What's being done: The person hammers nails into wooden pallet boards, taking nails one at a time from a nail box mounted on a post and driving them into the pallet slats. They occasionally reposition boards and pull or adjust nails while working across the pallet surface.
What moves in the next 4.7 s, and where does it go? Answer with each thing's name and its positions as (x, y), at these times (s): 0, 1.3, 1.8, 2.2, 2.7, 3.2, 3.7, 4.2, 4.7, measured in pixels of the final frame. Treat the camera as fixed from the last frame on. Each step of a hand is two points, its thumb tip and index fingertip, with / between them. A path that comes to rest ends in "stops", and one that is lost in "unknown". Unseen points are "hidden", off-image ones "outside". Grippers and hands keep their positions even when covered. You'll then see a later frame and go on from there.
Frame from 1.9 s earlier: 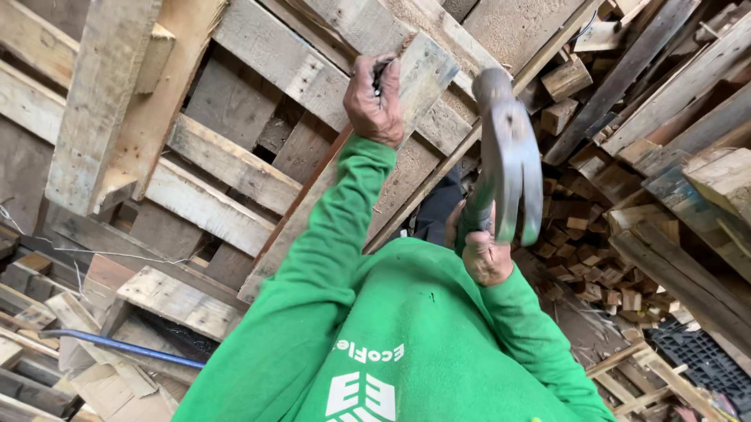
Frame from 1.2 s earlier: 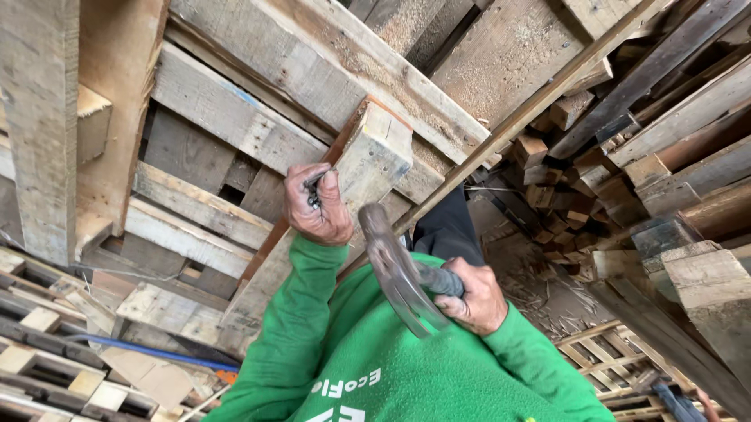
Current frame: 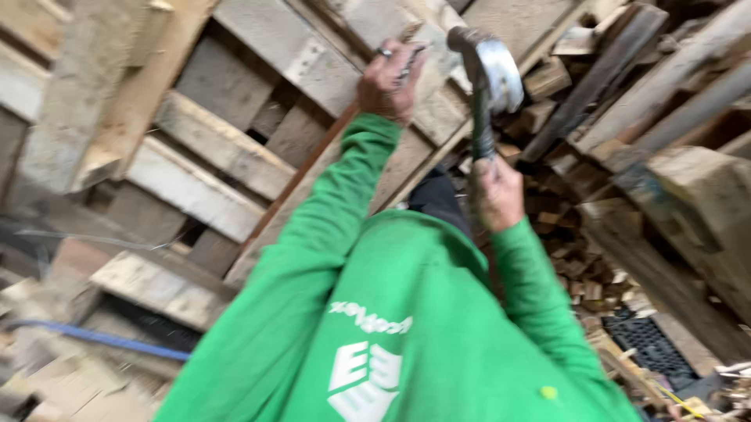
claw hammer with dark grip: (482, 103) (496, 91) (511, 76) (644, 219) (685, 225) (560, 114) (394, 120) (383, 84) (410, 108)
handful of dark nails: (406, 66) (366, 47) (364, 35) (361, 25) (355, 31) (286, 57) (278, 228) (280, 195) (290, 149)
left hand: (420, 54)/(412, 49) (370, 32)/(375, 21) (365, 19)/(366, 12) (362, 13)/outside (354, 15)/outside (296, 49)/(306, 54) (257, 219)/(257, 216) (274, 186)/(279, 176) (300, 134)/(300, 125)
right hand: (481, 160)/(475, 176) (504, 132)/(501, 153) (516, 122)/(508, 123) (523, 165)/(528, 133) (546, 194)/(546, 154) (491, 172)/(484, 165) (426, 156)/(434, 149) (423, 129)/(440, 131) (439, 152)/(451, 159)

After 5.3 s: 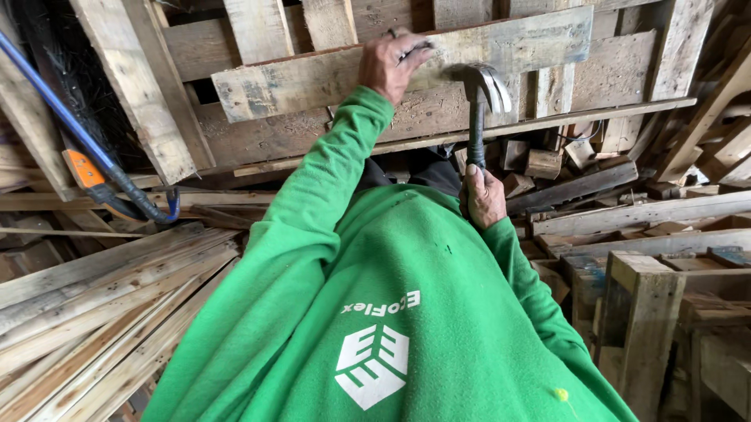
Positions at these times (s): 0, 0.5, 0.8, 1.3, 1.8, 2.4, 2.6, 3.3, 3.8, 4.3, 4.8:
claw hammer with dark grip: (476, 127) (470, 107) (723, 204) outside outside (746, 195) (494, 71) (469, 68) (487, 64) (486, 45) outside
handful of dark nails: (408, 53) (409, 60) (340, 15) (345, 6) (347, 5) outside outside (352, 94) (362, 71) (367, 57) (296, 27)
left hand: (433, 49)/(431, 38) (433, 56)/(429, 51) outside outside outside outside outside (344, 70)/(347, 72) (348, 63)/(361, 57) (381, 38)/(374, 33) outside
right hand: (472, 166)/(464, 185) (481, 156)/(475, 173) (620, 208)/(572, 168) outside/(692, 147) outside (610, 153)/(581, 135) (498, 133)/(498, 151) (489, 120)/(488, 130) (503, 113)/(500, 126) (498, 112)/(493, 124) (627, 82)/(577, 72)

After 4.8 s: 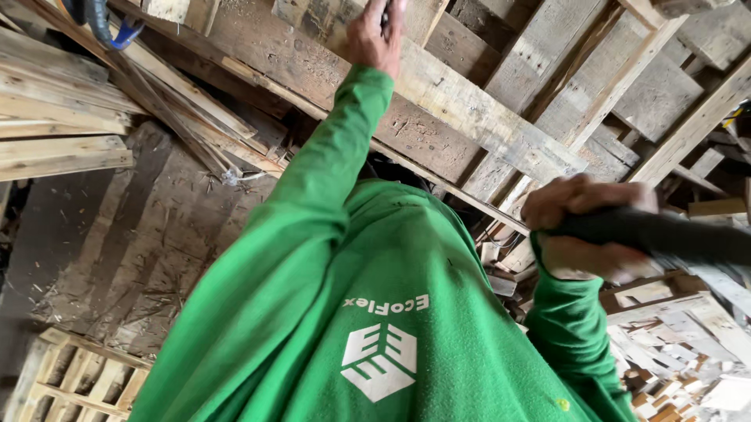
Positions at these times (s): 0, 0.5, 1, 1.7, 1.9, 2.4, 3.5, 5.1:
claw hammer with dark grip: (675, 237) outside outside (620, 203) (494, 124) (465, 107) (407, 106) (390, 9)
handful of dark nails: (385, 16) outside outside (380, 11) outside (334, 90) (288, 4) outside
left hand: outside outside outside outside outside (347, 79)/(350, 81) outside outside
right hand: (586, 238)/(559, 210) (747, 225)/(680, 198) outside/(730, 181) (565, 196)/(549, 188) (493, 180)/(489, 194) (464, 163)/(456, 179) (405, 152)/(408, 170) (379, 90)/(382, 114)

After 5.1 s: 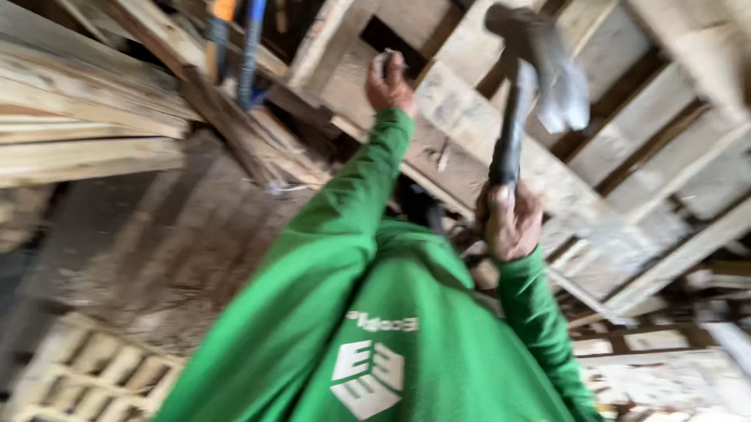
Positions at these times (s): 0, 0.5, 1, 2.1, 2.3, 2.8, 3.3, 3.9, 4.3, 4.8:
claw hammer with dark grip: (516, 117) (445, 180) outside (721, 102) (688, 61) (699, 64) outside (741, 66) outside outside
handful of dark nails: (387, 64) (385, 73) (454, 26) outside outside outside outside outside outside outside
left hand: (394, 39)/(393, 41) (396, 54)/(392, 57) (475, 20)/(470, 19) outside outside outside outside outside outside outside
right hand: (499, 191)/(485, 199) (446, 217)/(446, 221) outside/(708, 232) (672, 143)/(631, 156) (671, 118)/(645, 127) (692, 111)/(674, 122) outside/(745, 95) (728, 92)/(697, 113) outside outside

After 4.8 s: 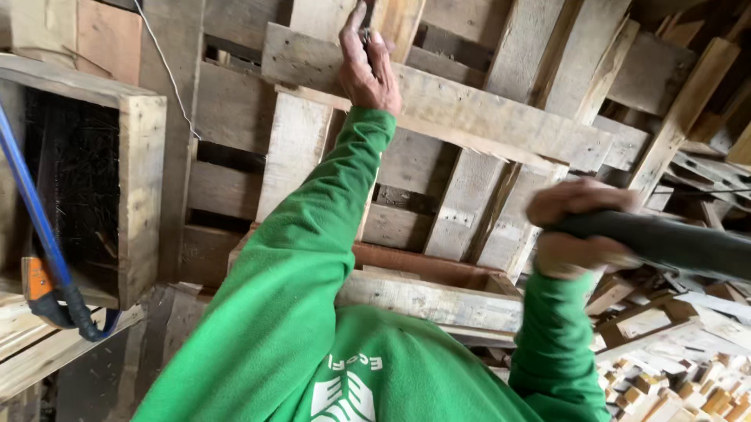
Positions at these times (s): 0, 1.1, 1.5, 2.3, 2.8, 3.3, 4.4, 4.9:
claw hammer with dark grip: (675, 243) (478, 161) (467, 157) (374, 67) (371, 88) (396, 117) (576, 128) (597, 102)
handful of dark nails: (365, 38) (414, 126) (356, 138) (263, 148) (250, 57) (294, 53) (275, 89) (274, 86)
left hand: (373, 36)/(360, 10) (407, 103)/(409, 103) (356, 118)/(362, 122) (246, 123)/(260, 126) (263, 40)/(271, 40) (300, 45)/(299, 38) (276, 72)/(273, 69) (273, 69)/(266, 62)
right hand: (580, 231)/(549, 203) (463, 201)/(451, 221) (448, 202)/(435, 215) (385, 130)/(388, 148) (384, 147)/(389, 170) (399, 179)/(399, 192) (551, 123)/(499, 129) (573, 108)/(538, 116)

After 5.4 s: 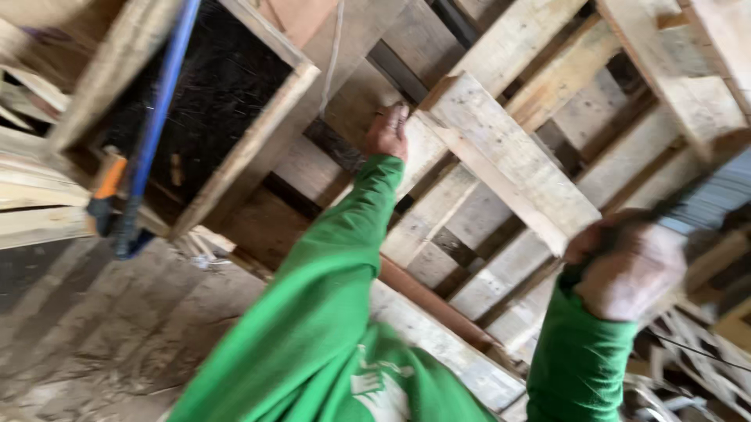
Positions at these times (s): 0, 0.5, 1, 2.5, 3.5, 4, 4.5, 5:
claw hammer with dark grip: (692, 205) (500, 148) (493, 176) (703, 272) (442, 292) (424, 313) outside (573, 309)
handful of dark nails: hidden hidden hidden hidden (428, 94) (420, 92) (493, 184) (557, 265)
left hand: (406, 104)/(402, 98) (408, 106)/(403, 101) (405, 107)/(401, 101) (403, 104)/(399, 98) (448, 96)/(434, 90) (449, 86)/(439, 79) (401, 156)/(389, 147) (571, 270)/(566, 268)
right hand: (628, 238)/(600, 238) (505, 206)/(494, 222) (518, 209)/(499, 222) (672, 287)/(620, 249) (426, 335)/(408, 347) (402, 355)/(382, 365) outside (552, 348)/(534, 348)

